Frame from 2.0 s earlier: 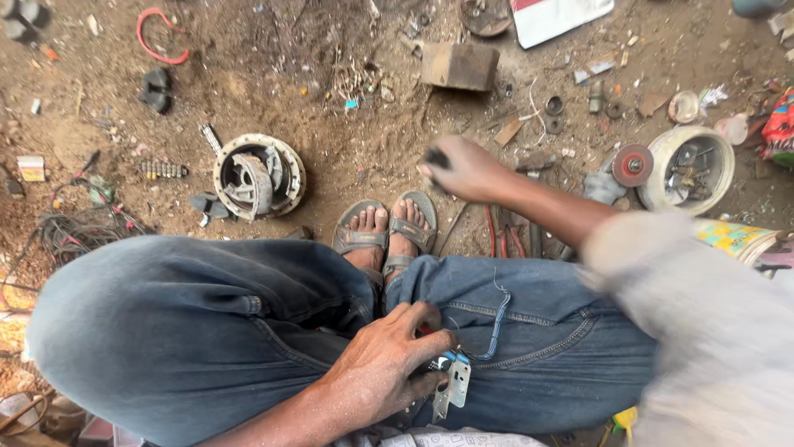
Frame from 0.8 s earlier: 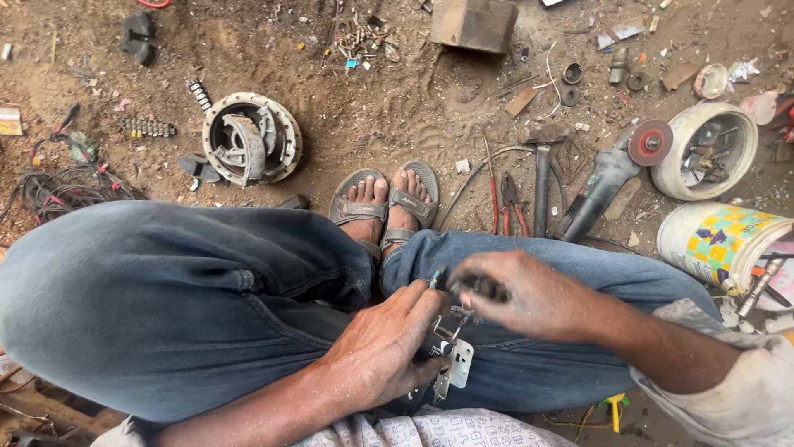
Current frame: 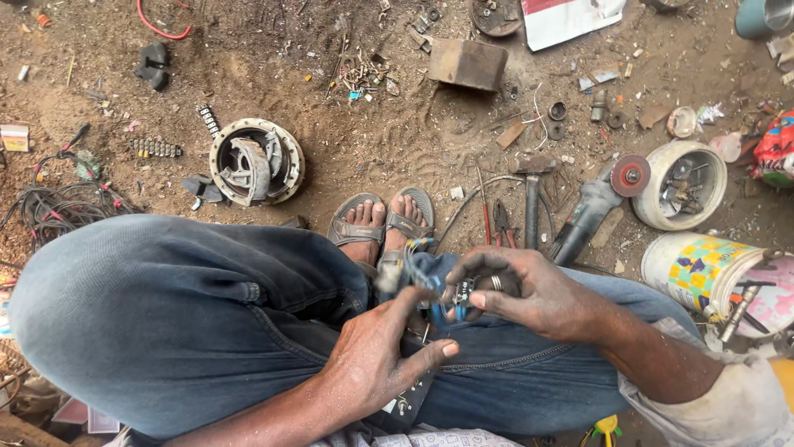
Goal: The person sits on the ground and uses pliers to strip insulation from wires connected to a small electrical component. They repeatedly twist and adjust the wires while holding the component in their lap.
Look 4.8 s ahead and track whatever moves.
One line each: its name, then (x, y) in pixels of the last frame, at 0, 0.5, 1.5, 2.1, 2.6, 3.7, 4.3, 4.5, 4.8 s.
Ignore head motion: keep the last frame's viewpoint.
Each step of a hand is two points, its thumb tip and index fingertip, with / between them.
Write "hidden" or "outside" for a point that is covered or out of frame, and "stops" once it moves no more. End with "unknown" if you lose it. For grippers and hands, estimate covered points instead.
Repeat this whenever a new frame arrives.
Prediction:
perforated silver metal bracket: (388, 285) (331, 197) stops
small black switch with metal terminals: (469, 293) (455, 317) (558, 239) (538, 271) (458, 339) (488, 304) (482, 301) (482, 293) (482, 294)
left hand: (455, 353)/(431, 299) (441, 337)/(425, 336) (414, 344)/(405, 338) (433, 341)/(417, 334) (444, 370)/(431, 343) (434, 362)/(416, 347) (436, 364)/(416, 340) stops
right hand: (469, 303)/(450, 287) (461, 333)/(452, 311) (541, 264)/(529, 246) (534, 288)/(522, 267) (466, 362)/(453, 337) (491, 317)/(478, 298) (484, 327)/(475, 289) (488, 320)/(481, 267) (489, 319)/(480, 272)

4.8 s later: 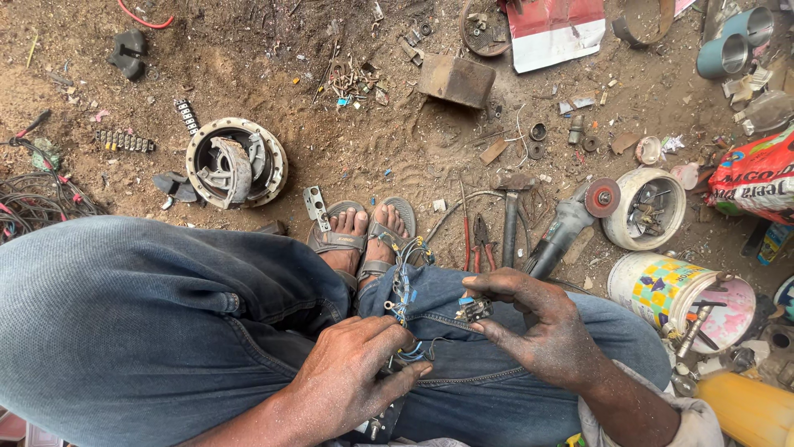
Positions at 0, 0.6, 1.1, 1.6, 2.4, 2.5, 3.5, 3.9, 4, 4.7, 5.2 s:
metal switch panel with blue wiring harness: (395, 391) (394, 393) (396, 367) (395, 338) (390, 352) (388, 340) (367, 354) (368, 358) (367, 368) (346, 383) (358, 388)
small black switch with metal terminals: (474, 309) (473, 306) (512, 129) hidden hidden hidden (414, 148) stops
rusty hexagonal metal block with a hole: (455, 81) (455, 81) (455, 81) (452, 81) (438, 125) (437, 122) (431, 124) stops
left hand: (424, 376)/(404, 353) (424, 376)/(405, 352) (416, 334)/(401, 319) (407, 316)/(390, 307) (395, 303)/(383, 300) (390, 298)/(380, 295) (370, 303)/(343, 229) (385, 281)/(390, 275) (382, 277)/(390, 286) (373, 288)/(384, 303) (405, 310)/(409, 316)
right hand: (477, 334)/(470, 287) (475, 325)/(479, 276) (498, 139)/(499, 129) (466, 59)/(467, 59) (422, 147)/(430, 131) (422, 155)/(428, 137) (464, 265)/(443, 255) (479, 240)/(454, 246) (472, 224)/(448, 228) (429, 295)/(415, 267) (439, 295)/(436, 270)

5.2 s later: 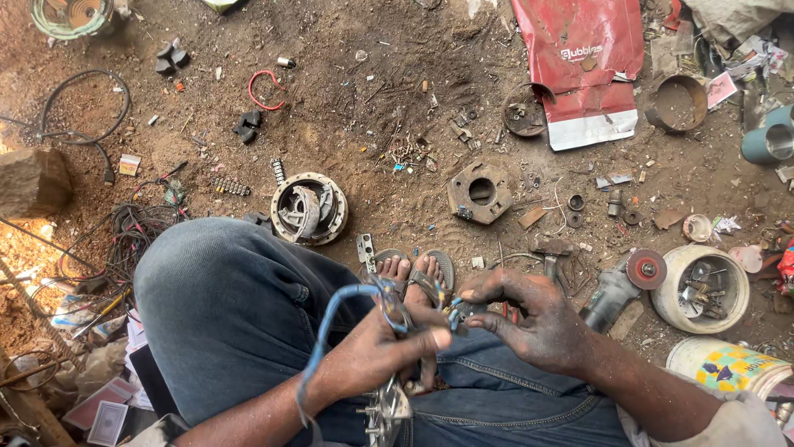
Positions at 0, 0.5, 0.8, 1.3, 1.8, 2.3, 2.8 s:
small black switch with blue connectors: (464, 314) (466, 332) (494, 317) (482, 331) (472, 342) (502, 330) (530, 319)
left hand: (440, 326)/(443, 339) (443, 338)/(428, 365) (439, 351)/(419, 375) (423, 315)/(447, 317) (448, 344)/(438, 364) (411, 329)/(398, 360) (399, 300)/(410, 340)
right hand: (473, 324)/(471, 300) (469, 345)/(458, 322) (495, 334)/(487, 322) (490, 346)/(486, 325) (457, 364)/(446, 345) (514, 355)/(507, 334) (512, 350)/(503, 334)

